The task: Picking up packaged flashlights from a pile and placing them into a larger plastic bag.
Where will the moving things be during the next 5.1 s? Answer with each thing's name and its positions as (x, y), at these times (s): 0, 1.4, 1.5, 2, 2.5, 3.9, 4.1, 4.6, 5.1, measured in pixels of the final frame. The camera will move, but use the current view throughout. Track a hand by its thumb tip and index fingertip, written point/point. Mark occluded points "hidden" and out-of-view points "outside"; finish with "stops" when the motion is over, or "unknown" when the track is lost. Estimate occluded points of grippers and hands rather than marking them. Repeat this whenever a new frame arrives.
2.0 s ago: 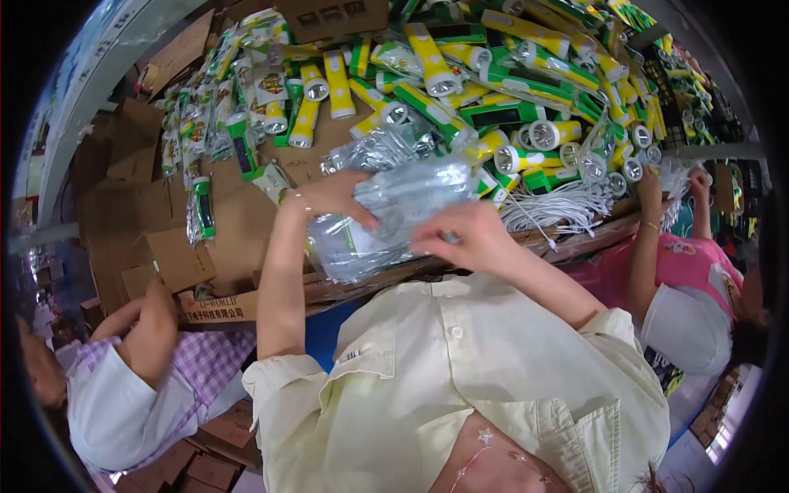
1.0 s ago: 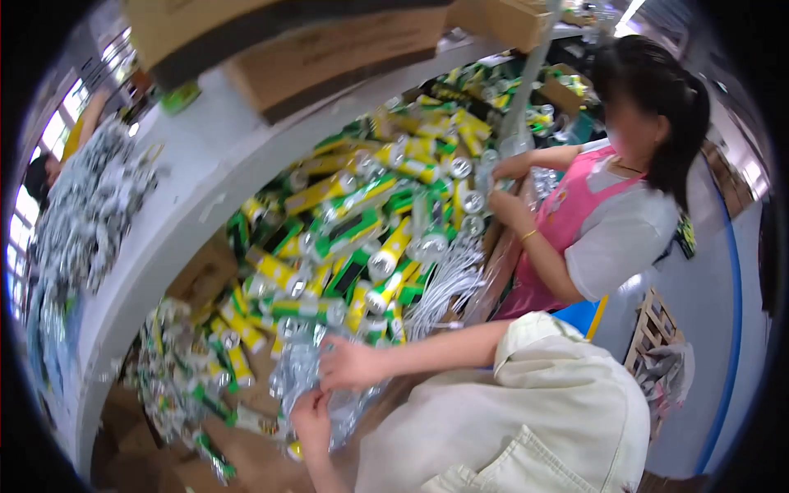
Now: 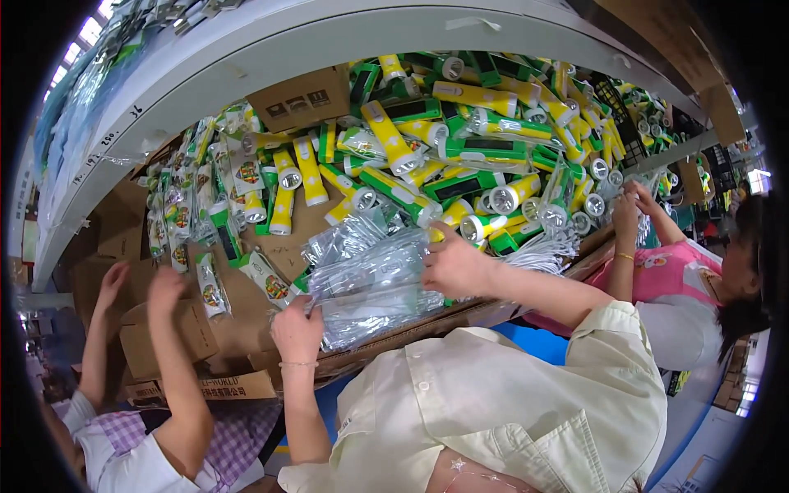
clear plastic bag: (370, 286) (369, 297) (379, 291) (398, 291) (401, 295) (377, 311) (341, 309) (171, 258) (199, 270)
green and yellow flashlight: hidden (366, 298) (375, 297) (402, 294) (403, 297) (388, 310) (345, 309) (175, 257) (203, 269)
short white cable: hidden hidden hidden (501, 271) (458, 278) hidden hidden hidden hidden
left hand: (318, 307)/(313, 302) (334, 300)/(336, 290) (330, 299)/(331, 291) (341, 295)/(339, 297) (348, 292)/(345, 294) (343, 310)/(345, 310) (292, 309)/(293, 314) (146, 280)/(149, 282) (334, 272)/(329, 254)
right hand: (434, 286)/(434, 281) (398, 291)/(378, 274) (405, 288)/(388, 272) (495, 254)/(495, 252) (474, 254)/(475, 254) (354, 309)/(356, 302) (375, 282)/(380, 280) (439, 273)/(436, 263) (373, 261)/(372, 255)

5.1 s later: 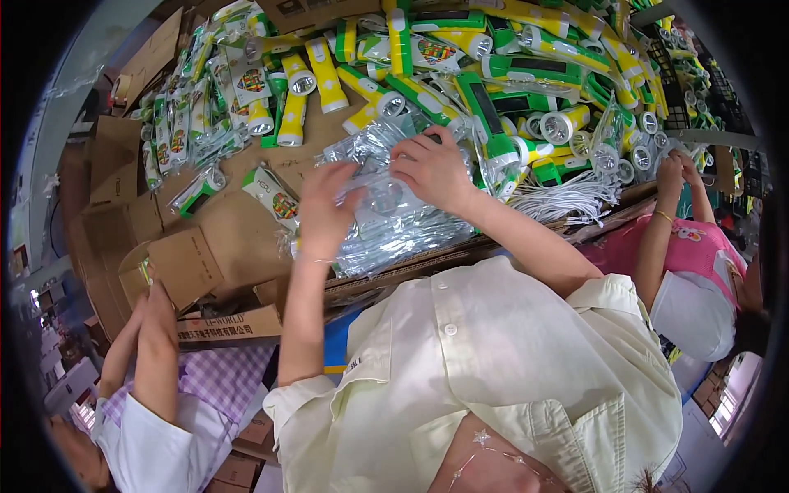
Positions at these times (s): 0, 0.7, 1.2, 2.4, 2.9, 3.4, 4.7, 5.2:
clear plastic bag: (388, 197) (405, 216) (403, 209) (395, 200) (412, 226) (421, 221) (414, 230) (423, 229)
green and yellow flashlight: hidden hidden hidden (400, 230) (419, 235) (427, 228) (418, 237) (430, 235)
short white cable: hidden hidden hidden hidden hidden hidden (427, 231) (437, 212)
left hand: (354, 186)/(348, 165) (373, 225)/(370, 222) (371, 233)/(366, 226) (361, 213)/(362, 200) (365, 221)/(360, 220) (365, 217)/(361, 219) (382, 217)/(378, 218) (381, 221)/(379, 222)
right hand: (400, 175)/(399, 168) (427, 210)/(425, 209) (441, 223)/(430, 225) (419, 223)/(395, 196) (450, 218)/(446, 211) (565, 192)/(563, 192) (448, 219)/(443, 213) (467, 199)/(458, 193)

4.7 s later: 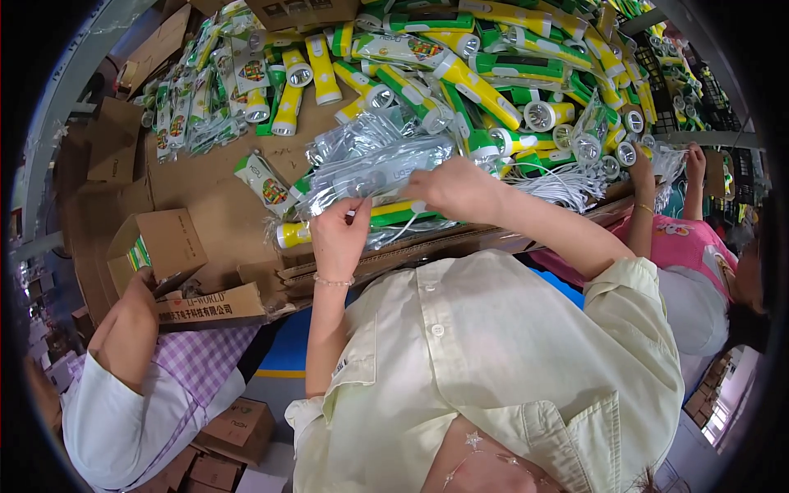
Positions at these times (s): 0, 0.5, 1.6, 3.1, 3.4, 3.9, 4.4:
clear plastic bag: (397, 210) (406, 208) (394, 213) (155, 181) (166, 180) (166, 180) hidden
green and yellow flashlight: (401, 213) (413, 212) (400, 218) (158, 184) (166, 180) (166, 180) hidden
short white cable: (411, 216) (421, 196) (403, 222) hidden hidden hidden hidden
clear plastic bag: hidden hidden hidden (369, 189) (369, 189) (390, 168) (399, 171)
left hand: (367, 200)/(363, 203) (366, 204)/(365, 207) (359, 213)/(360, 208) (142, 201)/(140, 207) (256, 159)/(247, 144) (362, 175)/(358, 170) (363, 196)/(357, 156)
right hand: (432, 205)/(427, 199) (450, 183)/(442, 177) (377, 214)/(373, 197) (385, 178)/(385, 162) (381, 171)/(383, 160) (380, 173)/(380, 166) (365, 183)/(366, 176)

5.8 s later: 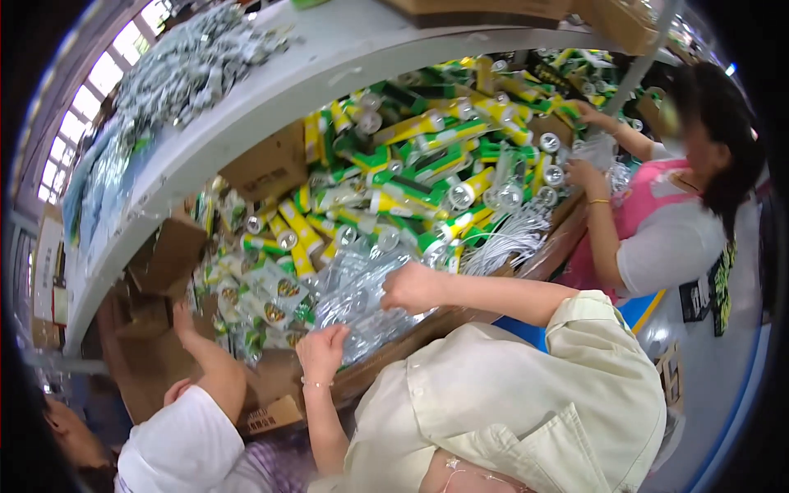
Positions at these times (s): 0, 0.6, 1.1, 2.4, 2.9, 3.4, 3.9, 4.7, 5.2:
clear plastic bag: (367, 308) (361, 306) (382, 322) (384, 310) (384, 307) (384, 304) (381, 313) (211, 331) (198, 358)
green and yellow flashlight: (364, 160) (364, 160) (353, 173) (387, 312) (388, 310) (387, 306) (394, 305) (217, 329) (197, 356)
short white cable: hidden hidden hidden hidden (414, 159) (376, 293) hidden hidden hidden
left hand: (352, 326)/(348, 326) (323, 336)/(318, 338) (340, 329)/(335, 334) (340, 319)/(340, 318) (344, 309)/(340, 317) (346, 308)/(346, 312) (350, 328)/(352, 323) (177, 357)/(179, 356) (262, 312)/(249, 299)
right hand: (403, 308)/(396, 305) (397, 270)/(397, 265) (347, 169)/(362, 169) (457, 251)/(456, 246) (435, 186)/(432, 186) (404, 291)/(402, 289) (351, 321)/(351, 312) (367, 293)/(362, 280) (368, 291)/(363, 281)

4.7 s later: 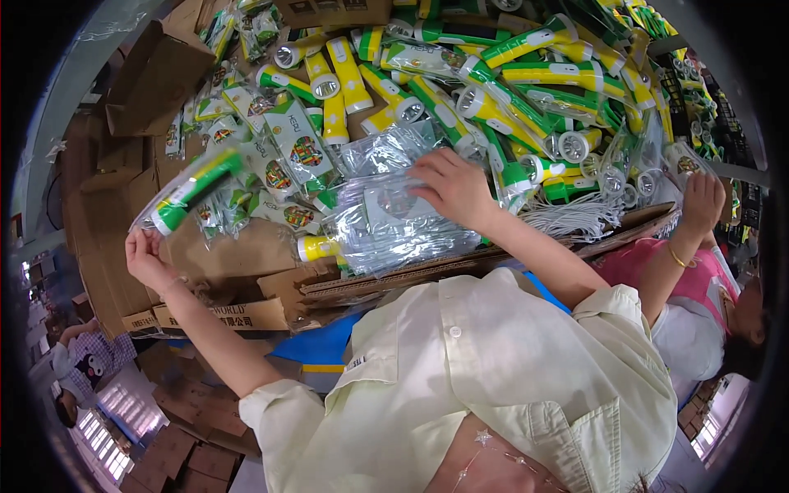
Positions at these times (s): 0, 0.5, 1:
clear plastic bag: (187, 191) (166, 228) (166, 228)
green and yellow flashlight: (195, 189) (165, 225) (165, 225)
left hand: (140, 227)/(143, 227) (260, 175)/(248, 156) (401, 207)/(398, 182)

